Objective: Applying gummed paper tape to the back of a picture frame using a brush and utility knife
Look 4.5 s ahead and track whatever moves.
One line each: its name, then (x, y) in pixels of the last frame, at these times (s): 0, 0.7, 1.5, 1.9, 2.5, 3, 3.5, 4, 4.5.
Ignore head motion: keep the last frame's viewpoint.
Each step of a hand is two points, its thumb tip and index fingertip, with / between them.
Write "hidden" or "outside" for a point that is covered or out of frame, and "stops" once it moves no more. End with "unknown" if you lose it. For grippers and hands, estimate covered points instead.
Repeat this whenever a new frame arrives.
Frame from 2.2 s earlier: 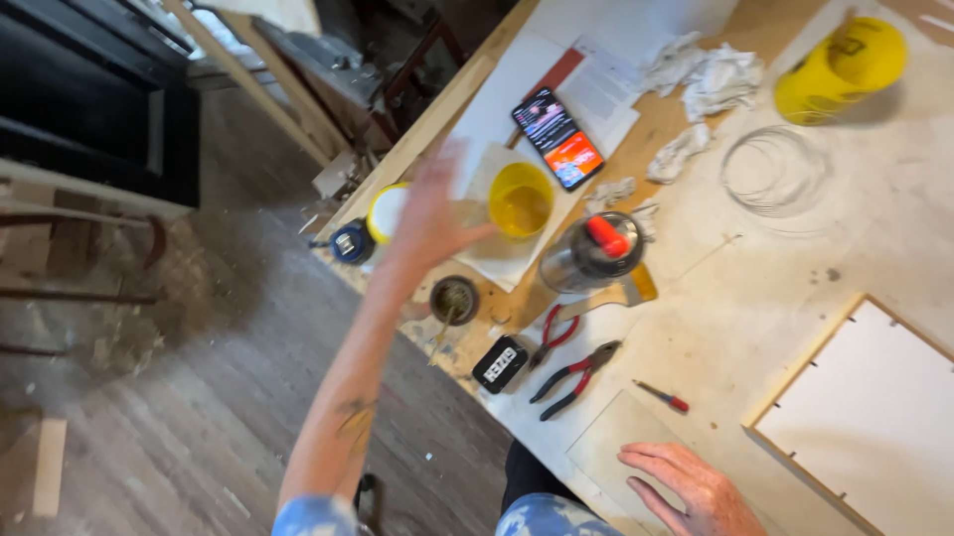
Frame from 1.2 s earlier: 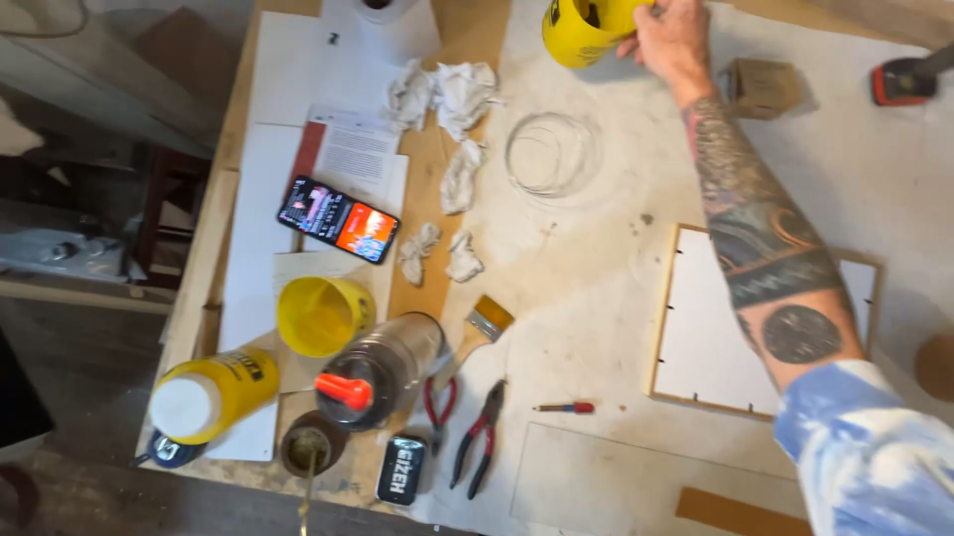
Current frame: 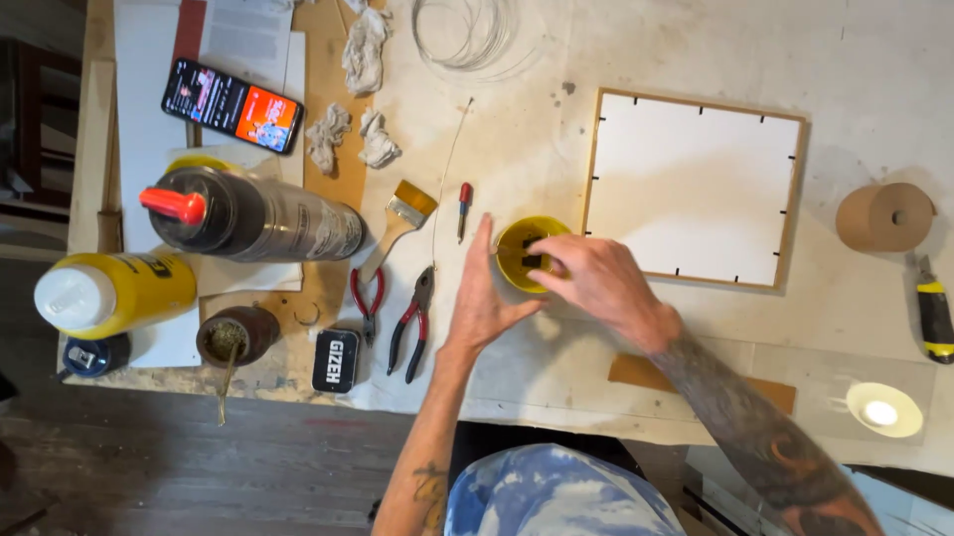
black foam brush with wooden handle: (532, 253) (530, 252) (534, 245) (621, 225) (838, 477) (759, 427) (749, 412) (756, 417) (946, 459)
left hand: (542, 303)/(488, 218) (536, 299)/(520, 221) (538, 290)/(513, 222) (540, 278)/(479, 224) (619, 388)/(636, 375) (623, 376)/(631, 367) (626, 368)/(636, 357) (627, 371)/(633, 366) (732, 351)/(748, 350)
right hand: (539, 271)/(533, 244) (523, 254)/(527, 246) (538, 241)/(553, 238) (623, 226)/(614, 229) (853, 474)/(812, 455) (755, 416)/(737, 409) (741, 403)/(725, 396) (750, 411)/(730, 399) (936, 474)/(904, 446)

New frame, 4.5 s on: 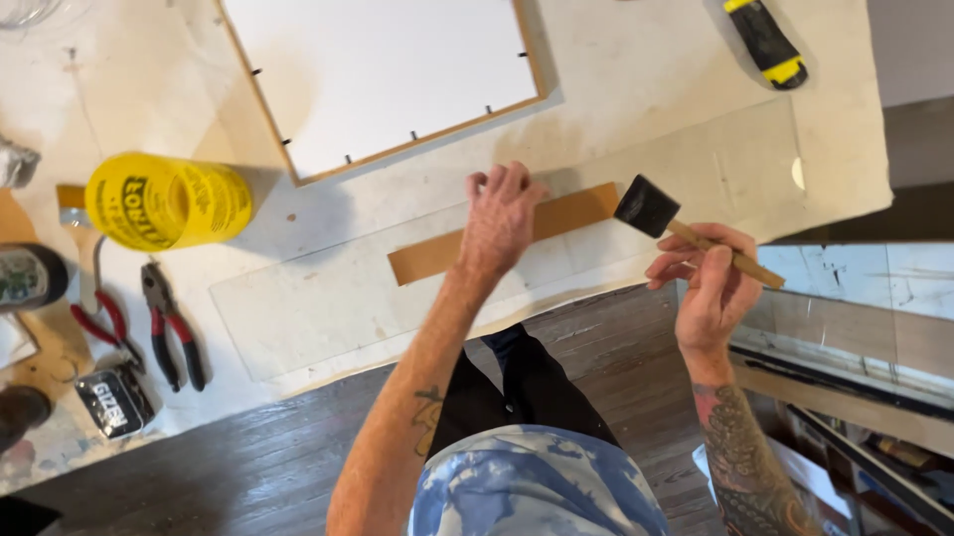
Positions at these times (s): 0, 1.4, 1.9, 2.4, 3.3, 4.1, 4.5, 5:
black foam brush with wooden handle: (687, 232) (437, 262) (484, 250) (601, 213) (526, 245) (679, 194) (476, 240) (359, 292)
left hand: (524, 204)/(539, 194) (397, 281)/(394, 271) (403, 281)/(395, 272) (400, 282)/(394, 272) (392, 280)/(393, 273) (394, 284)/(393, 277) (537, 291)/(527, 276) (575, 271)/(546, 260)
right hand: (726, 248)/(700, 229) (433, 263)/(427, 259) (484, 247)/(477, 242) (609, 209)/(601, 207) (524, 246)/(519, 238) (683, 185)/(671, 191) (473, 249)/(471, 239) (365, 302)/(379, 284)

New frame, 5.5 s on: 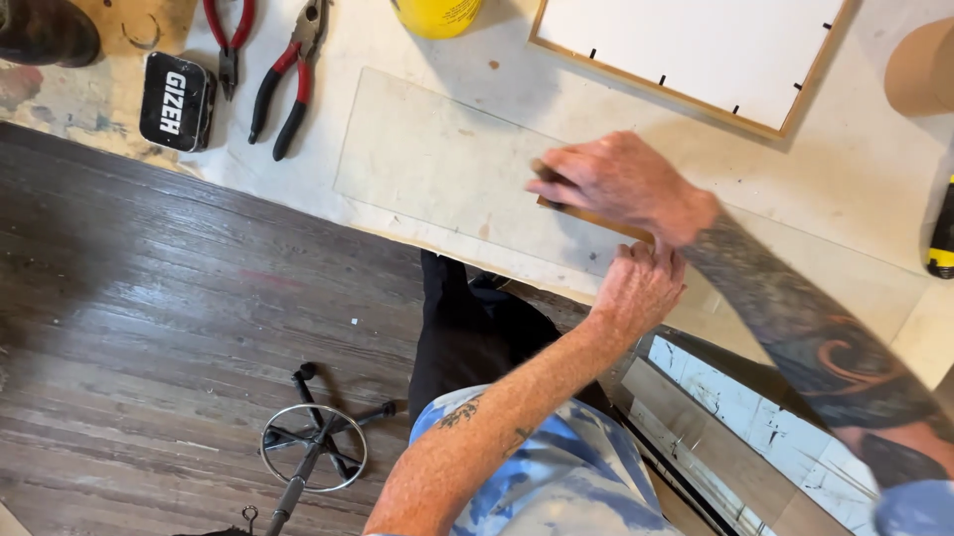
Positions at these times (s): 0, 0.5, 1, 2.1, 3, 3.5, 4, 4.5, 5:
black foam brush with wooden handle: (549, 174) (537, 184) outside hidden hidden outside stops
strip of brown gummed paper tape: (619, 225) (620, 218) (621, 213) hidden (652, 275) (723, 256) (910, 86) (921, 68) outside
black cloth pad: hidden hidden hidden outside outside (874, 296) (870, 181) stops
left hand: (674, 285)/(671, 254) (662, 272)/(669, 265) (655, 262)/(668, 244) unknown
right hand: (537, 194)/(565, 188) (526, 195)/(549, 193) outside outside unknown

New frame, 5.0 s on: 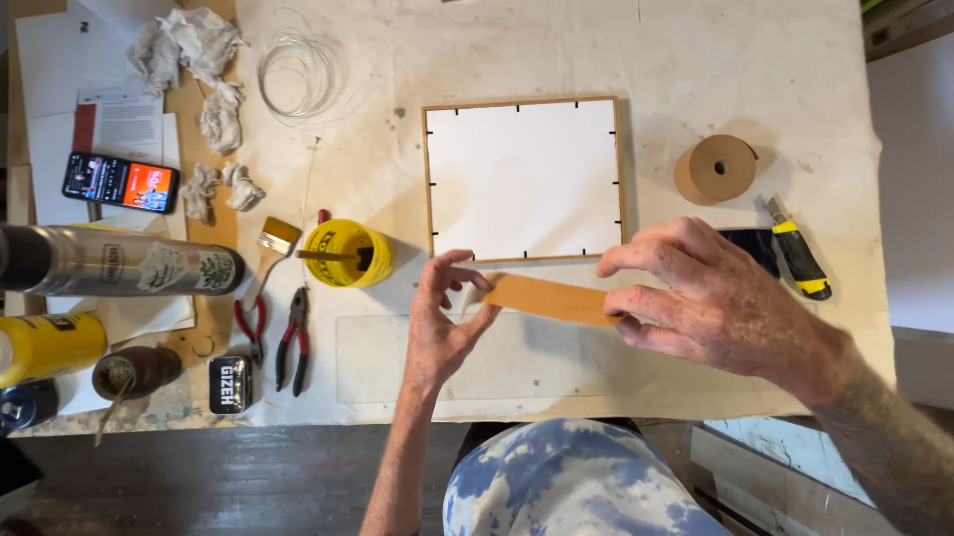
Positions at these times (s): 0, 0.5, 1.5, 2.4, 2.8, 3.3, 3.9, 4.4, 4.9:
strip of brown gummed paper tape: (552, 299) (528, 323) (554, 336) (521, 251) stops
left hand: (493, 305)/(469, 259) (449, 327)/(425, 277) unknown
right hand: (609, 321)/(615, 305) (587, 382)/(593, 351) (627, 315)/(636, 310) (609, 249)/(615, 248) (608, 249)/(612, 249) (608, 250)/(615, 248) (609, 255)/(615, 250) (617, 253)/(635, 226) (619, 253)/(640, 238)

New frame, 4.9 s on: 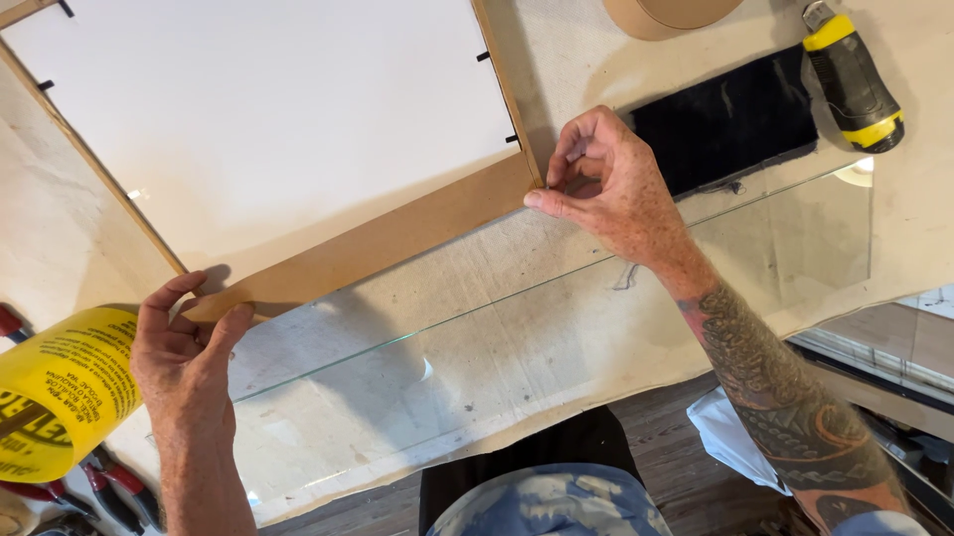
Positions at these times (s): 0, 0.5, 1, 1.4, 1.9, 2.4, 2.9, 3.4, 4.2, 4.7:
strip of brown gummed paper tape: (361, 250) (364, 246) (357, 249) (359, 246) (362, 243) (376, 232) (402, 221) (395, 229) (378, 241) (379, 239)
left hand: (245, 310)/(199, 278) (244, 308)/(199, 277) (244, 306)/(200, 277) (245, 305)/(201, 275) (244, 303)/(201, 276) (249, 295)/(201, 271) (239, 308)/(188, 275) (250, 316)/(189, 273) (245, 317)/(185, 281) (219, 337)/(212, 336)
right hand: (528, 200)/(560, 158) (562, 167)/(584, 155) (532, 199)/(567, 167) (532, 196)/(568, 169) (558, 172)/(583, 162) (539, 189)/(573, 162) (587, 162)/(609, 144) (579, 175)/(608, 147) (560, 188)/(591, 159) (566, 185)/(600, 152)

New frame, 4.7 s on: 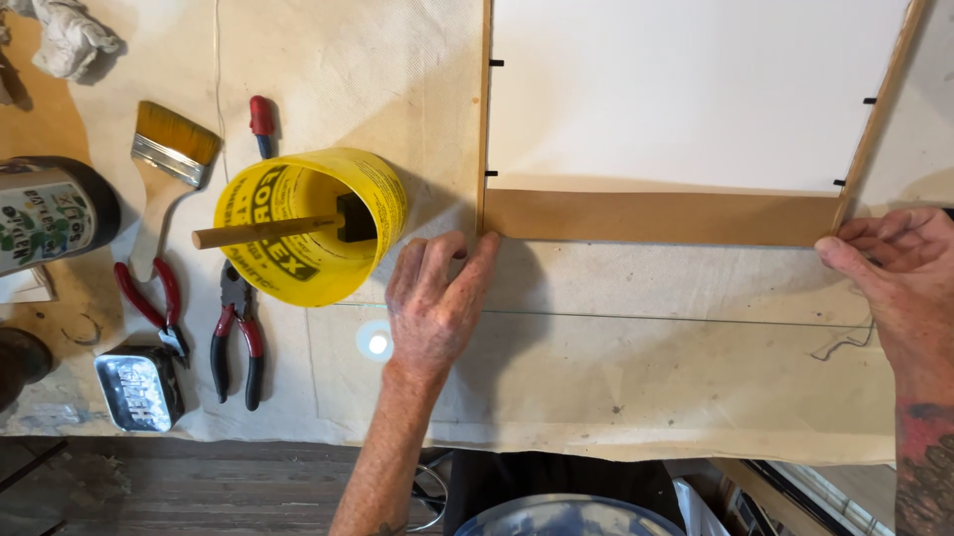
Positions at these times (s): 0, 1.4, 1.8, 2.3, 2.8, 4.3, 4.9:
left hand: (487, 240)/(490, 236) (494, 223)/(479, 186) (492, 210)/(483, 168) (495, 234)/(500, 233) (489, 235)/(493, 242) (523, 239)/(525, 242) (533, 234)/(526, 250)
right hand: (823, 246)/(884, 232) (822, 247)/(883, 232) (819, 249)/(876, 240) (820, 246)/(878, 244) (821, 247)/(886, 237) (593, 269)/(583, 273) (576, 278)/(568, 270)

